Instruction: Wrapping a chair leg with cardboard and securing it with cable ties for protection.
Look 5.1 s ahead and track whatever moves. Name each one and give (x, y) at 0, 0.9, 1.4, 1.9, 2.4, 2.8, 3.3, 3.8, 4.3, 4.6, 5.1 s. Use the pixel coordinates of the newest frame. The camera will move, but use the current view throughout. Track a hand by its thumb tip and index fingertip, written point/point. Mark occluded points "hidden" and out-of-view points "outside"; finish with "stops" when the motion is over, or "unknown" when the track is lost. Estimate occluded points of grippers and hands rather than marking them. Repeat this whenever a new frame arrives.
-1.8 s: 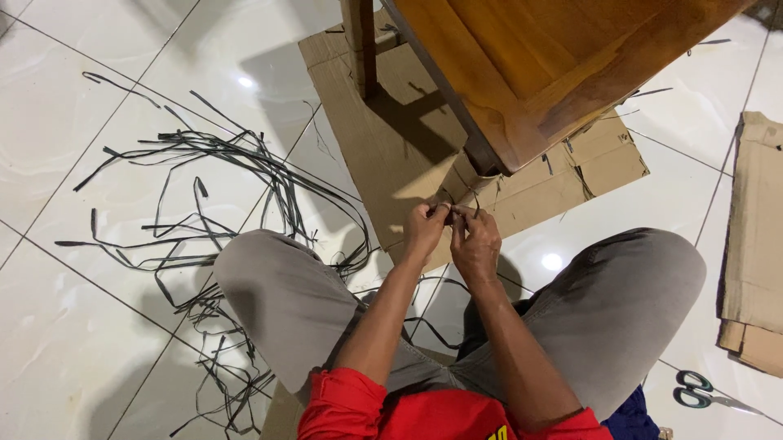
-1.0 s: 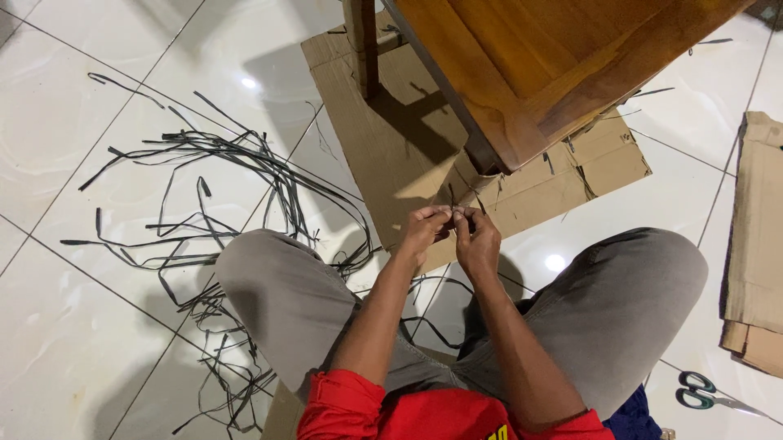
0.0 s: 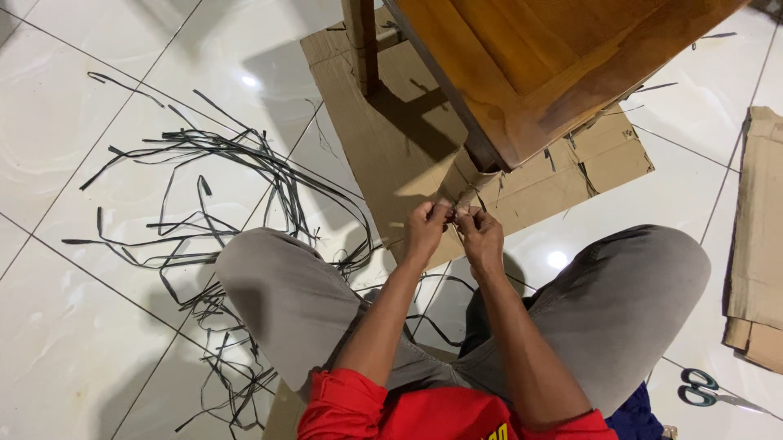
left hand: (445, 203)/(444, 209) (451, 198)/(431, 202) (447, 197)/(427, 201) (449, 200)/(446, 205) (441, 207)/(440, 219) (446, 209)/(447, 224) (439, 196)/(442, 203) (449, 195)/(429, 203) (447, 203)/(437, 212) (448, 201)/(430, 204) (454, 199)/(449, 210)

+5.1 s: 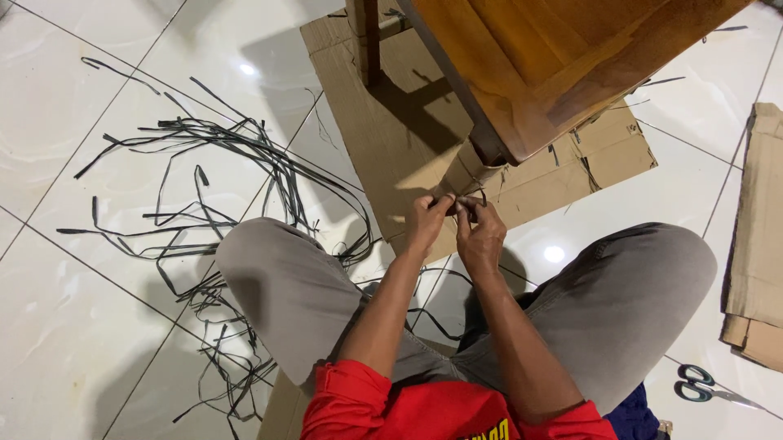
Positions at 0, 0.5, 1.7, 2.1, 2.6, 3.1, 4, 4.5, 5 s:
black plastic tie: (456, 202) (456, 202) (457, 202) (457, 203) (461, 202) (459, 197) (465, 186) stops
long black plastic tie: hidden hidden hidden hidden hidden hidden hidden (362, 224) (351, 176)
left hand: (457, 194)/(451, 204) (454, 196)/(446, 203) (451, 203)/(449, 205) (446, 191)/(444, 197) (442, 197)/(443, 187) (435, 185)/(437, 184) (358, 220)/(359, 217) (354, 238)/(354, 237) (350, 174)/(351, 174)
right hand: (460, 204)/(461, 201) (459, 204)/(461, 202) (462, 207)/(462, 206) (469, 206)/(471, 207) (474, 210)/(470, 215) (505, 201)/(494, 203) (409, 211)/(405, 219) (414, 213)/(408, 219) (418, 205)/(412, 210)

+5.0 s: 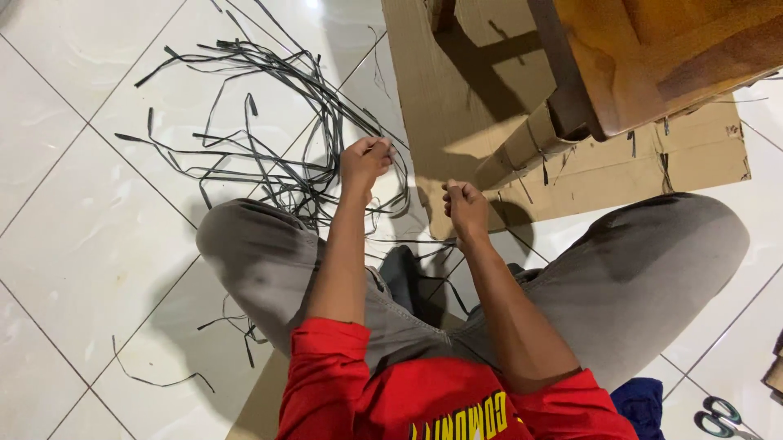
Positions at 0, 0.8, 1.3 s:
long black plastic tie: (387, 144) (398, 138) (477, 192)
left hand: (386, 142)/(387, 142) (392, 131)/(392, 134) (435, 139)/(438, 145)
right hand: (452, 184)/(445, 189) (472, 187)/(465, 189) (548, 210)/(542, 215)

